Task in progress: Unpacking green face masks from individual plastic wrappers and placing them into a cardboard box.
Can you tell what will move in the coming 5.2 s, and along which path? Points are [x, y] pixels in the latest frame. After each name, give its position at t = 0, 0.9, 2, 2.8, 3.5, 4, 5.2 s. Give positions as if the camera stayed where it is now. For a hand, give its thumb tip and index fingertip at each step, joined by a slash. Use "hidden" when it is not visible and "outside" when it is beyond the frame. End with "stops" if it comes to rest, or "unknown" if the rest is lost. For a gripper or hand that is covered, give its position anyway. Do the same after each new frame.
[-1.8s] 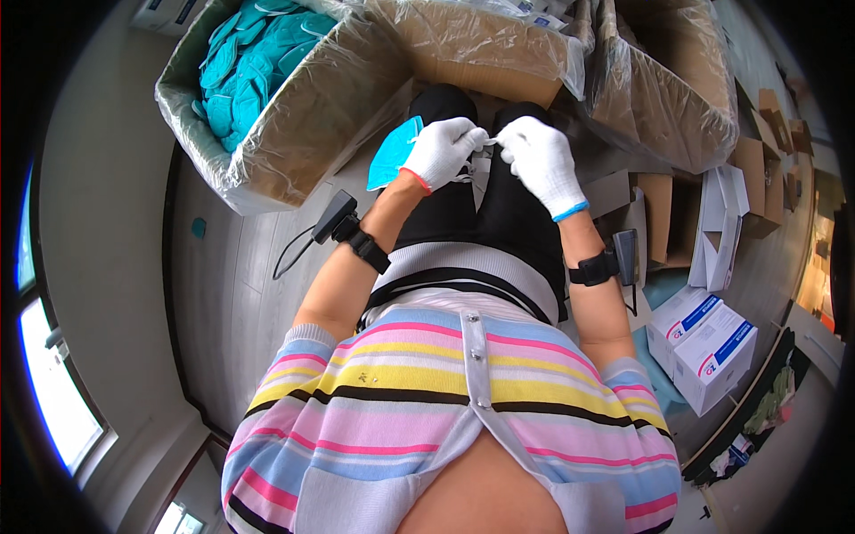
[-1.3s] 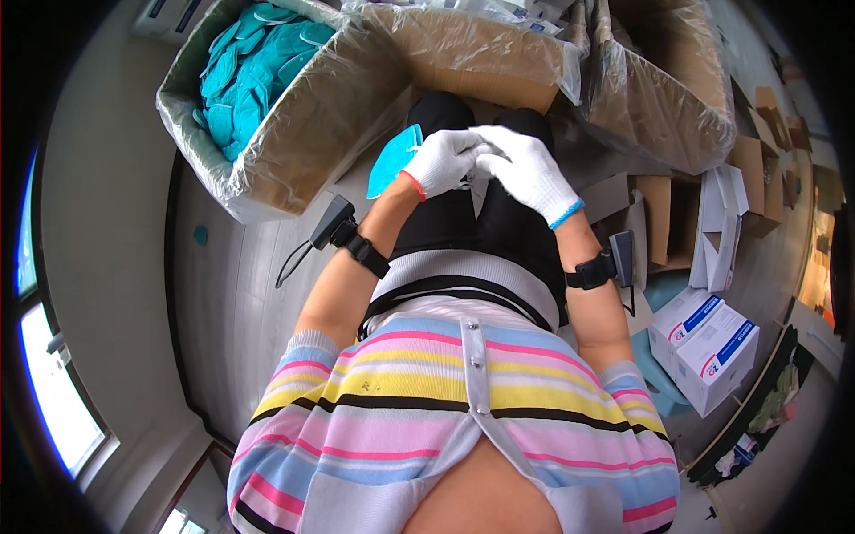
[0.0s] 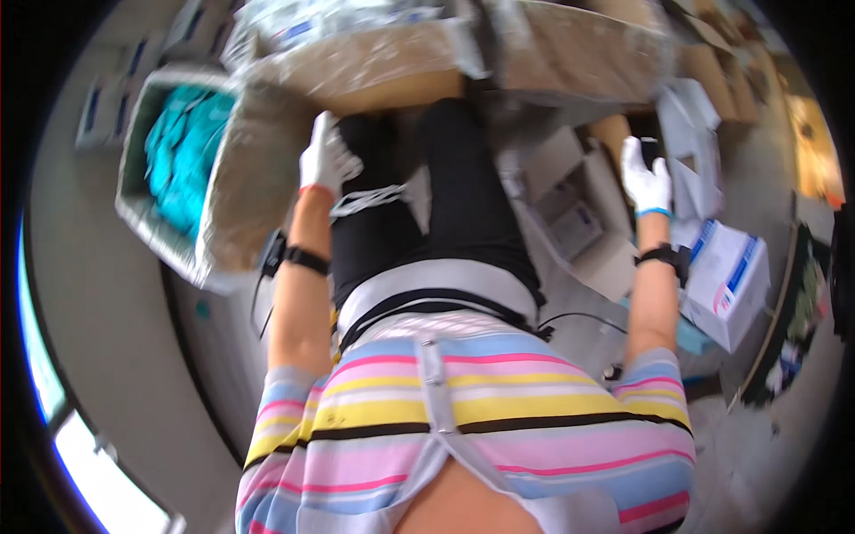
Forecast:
green folded face masks: hidden [303, 214] [321, 210] [329, 195] [342, 170] [382, 159] [396, 175]
left hand: [321, 119]/[322, 153] [344, 142]/[340, 157] [379, 146]/[366, 164] [348, 132]/[338, 153] [242, 107]/[272, 99] [259, 150]/[282, 157] [273, 156]/[309, 156]
right hand: [642, 148]/[621, 137] [400, 187]/[409, 194] [382, 187]/[385, 188] [640, 156]/[624, 151] [358, 138]/[356, 118] [491, 82]/[460, 81] [482, 93]/[457, 114]

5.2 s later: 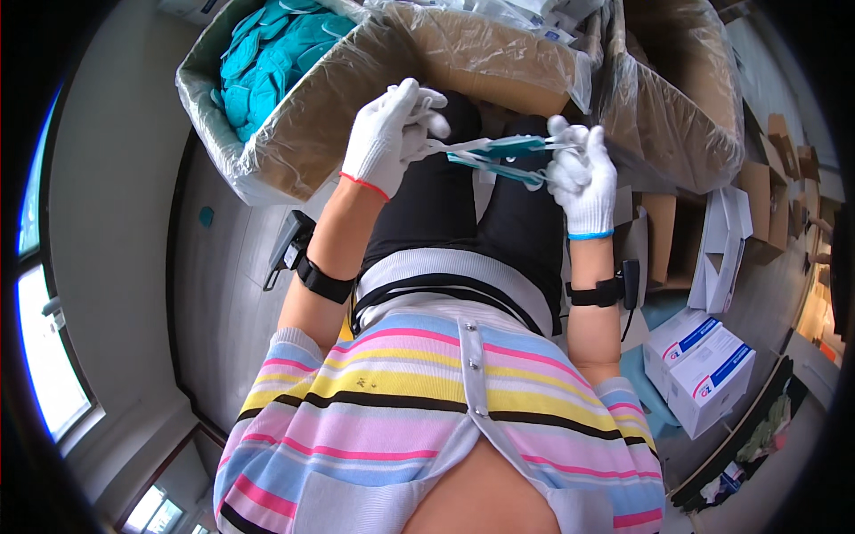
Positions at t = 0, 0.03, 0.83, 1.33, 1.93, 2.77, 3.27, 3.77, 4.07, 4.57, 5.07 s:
green folded face masks: [505, 158] [506, 158] [501, 182] [478, 199] [493, 195] [549, 199] [556, 201] [570, 182] [541, 164] [431, 129] [445, 144]
left hand: [407, 80]/[437, 99] [404, 80]/[434, 99] [481, 156]/[488, 153] [481, 162]/[478, 167] [470, 145]/[451, 158] [537, 121]/[537, 151] [568, 152]/[557, 181] [463, 212]/[457, 211] [427, 155]/[428, 164] [417, 105]/[415, 102] [424, 133]/[406, 122]
right hand: [601, 129]/[575, 135] [610, 133]/[587, 146] [621, 196]/[610, 203] [563, 170]/[593, 139] [523, 178]/[529, 199] [563, 151]/[562, 159] [573, 145]/[572, 163] [581, 146]/[581, 164] [580, 129]/[569, 149] [442, 146]/[457, 155] [493, 118]/[479, 123]

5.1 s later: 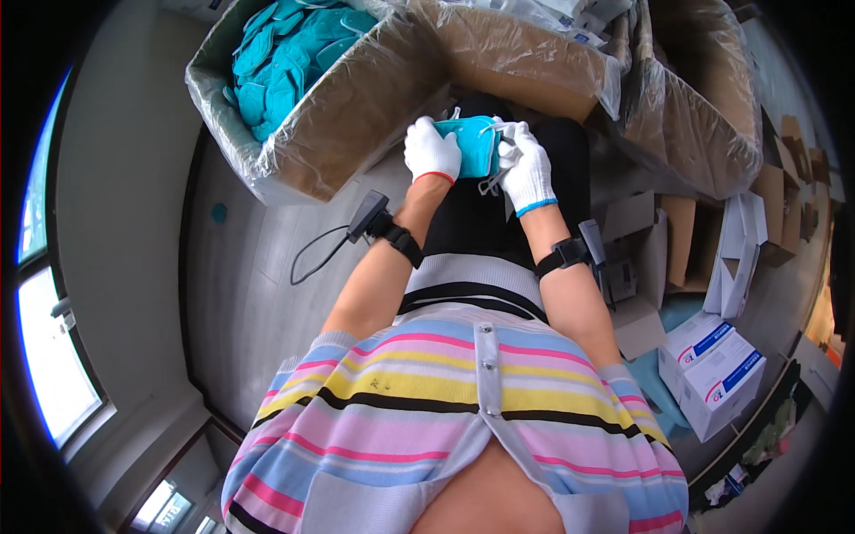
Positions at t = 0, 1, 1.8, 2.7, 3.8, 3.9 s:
white elastic straps: [492, 180] [494, 239] [572, 255] [616, 60] hidden hidden
left hand: [449, 134]/[430, 122] [451, 90]/[446, 111] [216, 3]/[250, 0] [507, 111]/[502, 97] [499, 108]/[495, 100] [499, 108]/[495, 100]
right hand: [521, 121]/[507, 125] [523, 187]/[523, 209] [589, 193]/[570, 204] [673, 20]/[645, 24] [697, 115]/[698, 99] [694, 117]/[698, 99]

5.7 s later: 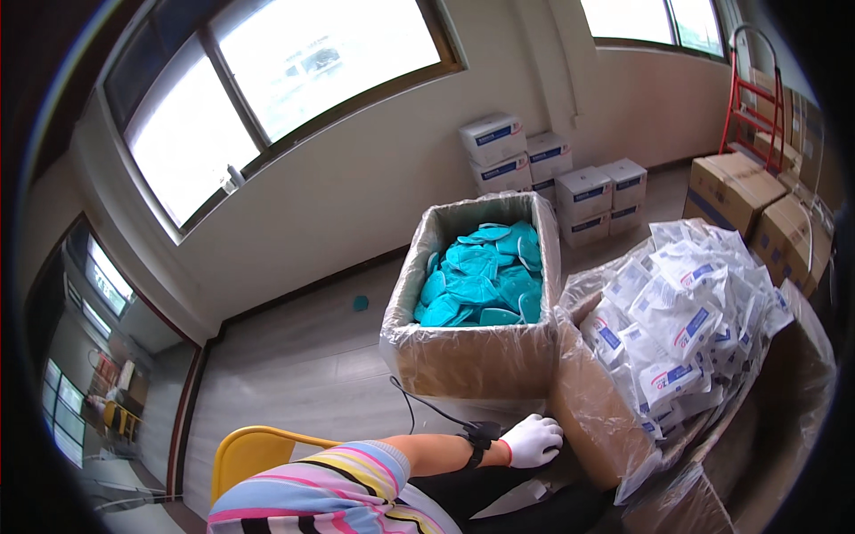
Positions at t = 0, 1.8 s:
left hand: [556, 452]/[557, 447] [526, 469]/[535, 465]

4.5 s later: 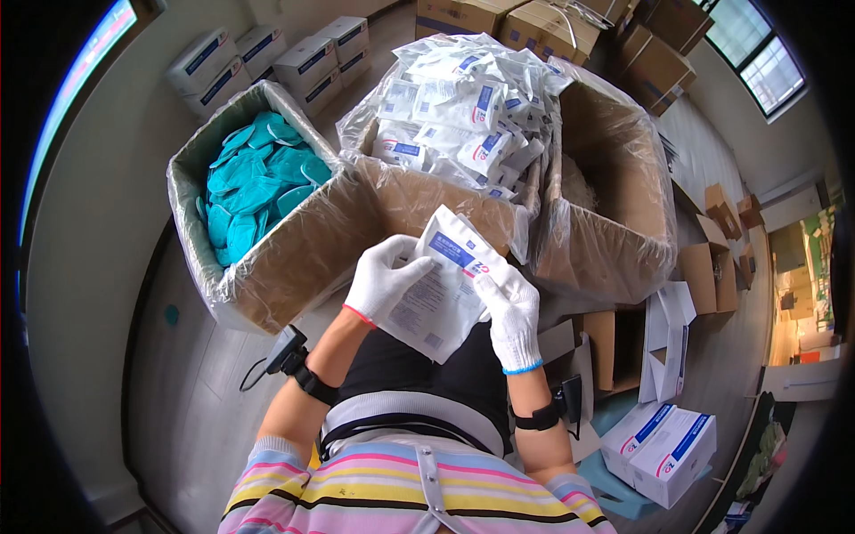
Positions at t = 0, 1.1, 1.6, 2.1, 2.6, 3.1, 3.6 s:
white printed plastic wrappers: [445, 284] [471, 357] [476, 340] [514, 259] [490, 312] [480, 324] [492, 330]
left hand: [430, 262]/[427, 254] [481, 305]/[481, 300] [479, 273]/[481, 275] [427, 309]/[426, 310] [490, 276]/[489, 265] [458, 331]/[461, 340] [453, 303]/[449, 296]
right hand: [476, 281]/[473, 268] [481, 271]/[480, 279] [495, 253]/[493, 268] [566, 205]/[561, 211] [515, 215]/[508, 224] [510, 232]/[510, 236] [535, 232]/[530, 246]

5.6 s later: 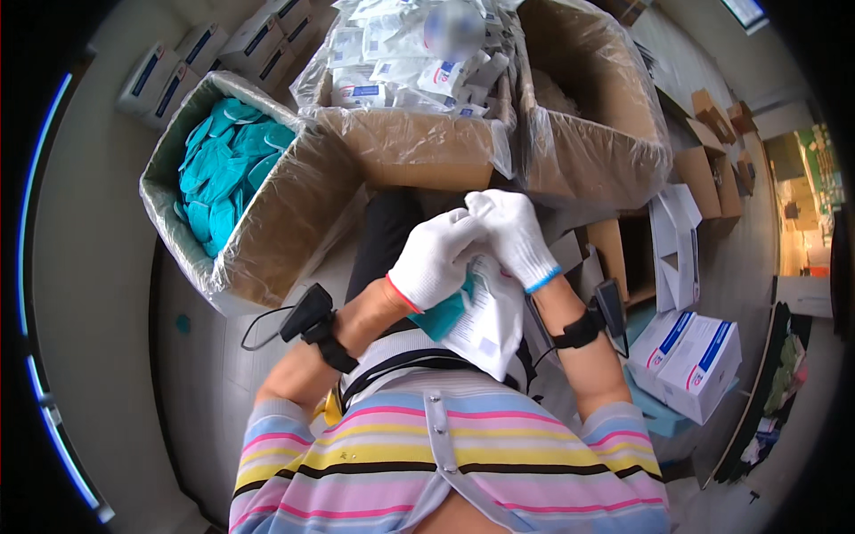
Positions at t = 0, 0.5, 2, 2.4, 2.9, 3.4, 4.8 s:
white printed plastic wrappers: [485, 318] [485, 325] [529, 265] [510, 268] [500, 284] [419, 254] [433, 98]
green face mask: [442, 311] [421, 309] [413, 315] [376, 321] [304, 236] [333, 233] [298, 272]
green face mask: hidden hidden [518, 227] [489, 220] [292, 91] [326, 127] [290, 170]
left hand: [471, 245]/[476, 241] [444, 245]/[449, 239] [448, 245]/[456, 241] [448, 259]/[442, 254] [256, 132]/[285, 159] [277, 150]/[310, 158] [247, 203]/[282, 205]
right hand: [472, 197]/[472, 213] [460, 227]/[459, 241] [564, 161]/[553, 167] [553, 140]/[540, 155] [525, 167]/[515, 141] [423, 128]/[410, 129] [431, 38]/[437, 32]

